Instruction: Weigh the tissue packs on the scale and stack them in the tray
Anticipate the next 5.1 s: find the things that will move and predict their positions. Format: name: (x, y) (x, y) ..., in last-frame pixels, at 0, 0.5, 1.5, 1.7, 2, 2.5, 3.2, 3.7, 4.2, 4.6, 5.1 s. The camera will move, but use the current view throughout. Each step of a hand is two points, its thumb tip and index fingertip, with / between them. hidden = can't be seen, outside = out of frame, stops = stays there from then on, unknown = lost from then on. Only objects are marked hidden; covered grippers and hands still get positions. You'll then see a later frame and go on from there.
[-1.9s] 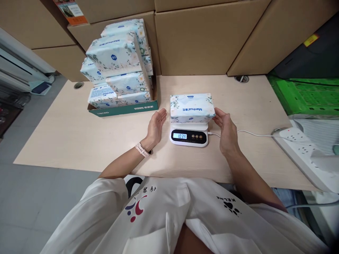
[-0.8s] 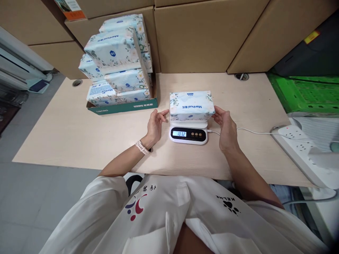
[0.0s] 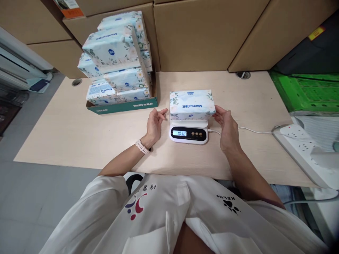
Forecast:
floral Manhua tissue pack: (192, 104) (192, 104) (284, 91) stops
floral Manhua tissue pack: (126, 79) (126, 79) (126, 79) (126, 79) (124, 80) (165, 98) (159, 80) (167, 77) (197, 54) (190, 108) (190, 108)
floral Manhua tissue pack: (112, 47) (112, 47) (112, 47) (112, 47) (112, 47) (143, 63) (151, 55) (174, 60) stops
left hand: (154, 105)/(162, 120) (165, 108)/(167, 108) (146, 75)/(135, 58) (81, 68)/(85, 64) (88, 64)/(113, 67) (154, 93)/(153, 72) (161, 80)/(159, 68) (174, 84)/(172, 70) (169, 93)/(153, 56) (178, 116)/(172, 107) (156, 107)/(165, 103)
right hand: (230, 108)/(211, 105) (224, 109)/(210, 105) (245, 94)/(246, 81) (191, 70)/(187, 72) unknown

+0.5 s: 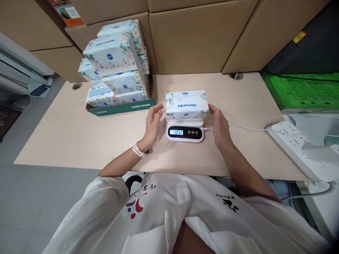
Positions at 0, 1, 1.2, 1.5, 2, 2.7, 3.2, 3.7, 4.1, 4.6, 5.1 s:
floral Manhua tissue pack: (186, 104) (272, 90) stops
floral Manhua tissue pack: (124, 81) (124, 81) (124, 81) (122, 83) (160, 98) (155, 82) (163, 80) (185, 58) (186, 108) stops
floral Manhua tissue pack: (110, 54) (110, 54) (110, 54) (110, 54) (140, 67) (146, 60) (168, 64) stops
left hand: (161, 109)/(163, 109) (142, 78)/(132, 63) (81, 73)/(86, 69) (89, 69)/(112, 72) (150, 94)/(149, 75) (157, 82)/(155, 71) (169, 86)/(167, 73) (162, 92)/(147, 60) (174, 116)/(168, 107) (153, 108)/(162, 104) (153, 108)/(163, 105)
right hand: (216, 108)/(204, 105) (237, 94)/(237, 82) (185, 73)/(182, 74) unknown

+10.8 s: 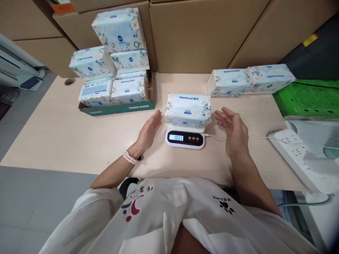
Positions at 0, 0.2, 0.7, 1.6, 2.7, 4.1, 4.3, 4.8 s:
floral Manhua tissue pack: (188, 110) (188, 110) (188, 110) (188, 110) (286, 62) (283, 63) stops
floral Manhua tissue pack: (129, 90) (129, 90) (129, 90) (129, 90) (129, 90) (132, 92) (131, 89) (185, 94)
left hand: (153, 115)/(161, 110) (153, 115)/(161, 110) (150, 112)/(159, 111) (153, 114)/(160, 109) (253, 97)/(256, 71) (119, 93)/(119, 96) (118, 88)/(116, 84) (167, 119)/(166, 86)
right hand: (237, 111)/(220, 109) (237, 110)/(219, 110) (239, 110)/(219, 109) (217, 118)/(205, 115) (303, 64)/(321, 53) (139, 83)/(142, 79) (137, 79)/(141, 75) (219, 112)/(215, 78)

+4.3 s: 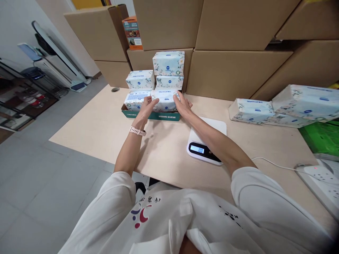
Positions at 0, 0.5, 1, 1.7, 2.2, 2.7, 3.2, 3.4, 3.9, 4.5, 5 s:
floral Manhua tissue pack: (165, 101) (220, 110) (216, 124) stops
left hand: (158, 98)/(155, 96) (203, 126)/(202, 102) (206, 134)/(199, 113) (184, 124)/(185, 119) (187, 123)/(188, 118) (188, 124)/(187, 118) (187, 124)/(189, 119) (188, 125)/(189, 119) (188, 125)/(189, 120) (191, 129)/(192, 120) (196, 130)/(192, 117)
right hand: (173, 95)/(174, 92) (252, 127)/(246, 102) (246, 134)/(234, 121) (261, 133)/(243, 131) (262, 132)/(241, 129) (260, 132)/(242, 130) (260, 132)/(241, 130) (255, 132)/(238, 131) (255, 132)/(239, 131) (252, 133)/(239, 128) (241, 133)/(234, 126)

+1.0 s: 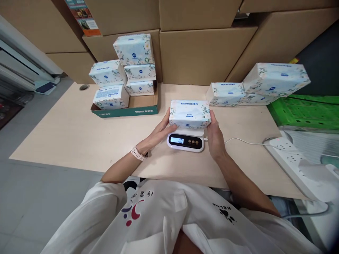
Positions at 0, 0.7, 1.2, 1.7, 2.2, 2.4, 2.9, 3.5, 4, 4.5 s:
floral Manhua tissue pack: (190, 114) (190, 113) (190, 113) (190, 113) (190, 113) (190, 113) (190, 113) (190, 113) (189, 114) (234, 72)
left hand: (179, 126)/(173, 104) (161, 118)/(163, 112) (163, 116)/(166, 111) (164, 117)/(165, 111) (163, 118)/(167, 111) (164, 119)/(167, 112) (165, 119)/(167, 112) (168, 123)/(170, 112) (171, 123)/(169, 109) (226, 86)/(215, 66)
right hand: (216, 120)/(208, 108) (232, 116)/(217, 116) (231, 116)/(215, 115) (230, 116)/(216, 116) (230, 116)/(215, 116) (226, 117)/(213, 117) (226, 117)/(214, 117) (223, 118)/(213, 115) (212, 119)/(208, 113) (243, 72)/(255, 64)

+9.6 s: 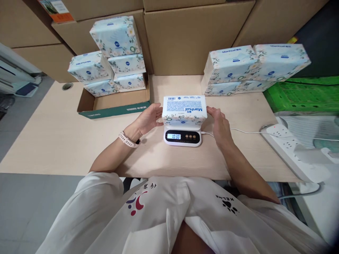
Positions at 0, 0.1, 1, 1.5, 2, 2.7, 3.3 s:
floral tissue pack with printed back label: (184, 111) (184, 111) (190, 105) (244, 28) (262, 36) stops
left hand: (163, 103)/(172, 110) (164, 104)/(173, 110) (179, 100)/(183, 90) (222, 36)/(223, 32) (202, 36)/(192, 19) (105, 61)/(108, 64) unknown
right hand: (218, 107)/(202, 108) (218, 107)/(202, 108) (202, 116)/(196, 102) (252, 54)/(269, 29) (244, 72)/(250, 56) (171, 94)/(169, 87) (143, 100)/(138, 92)

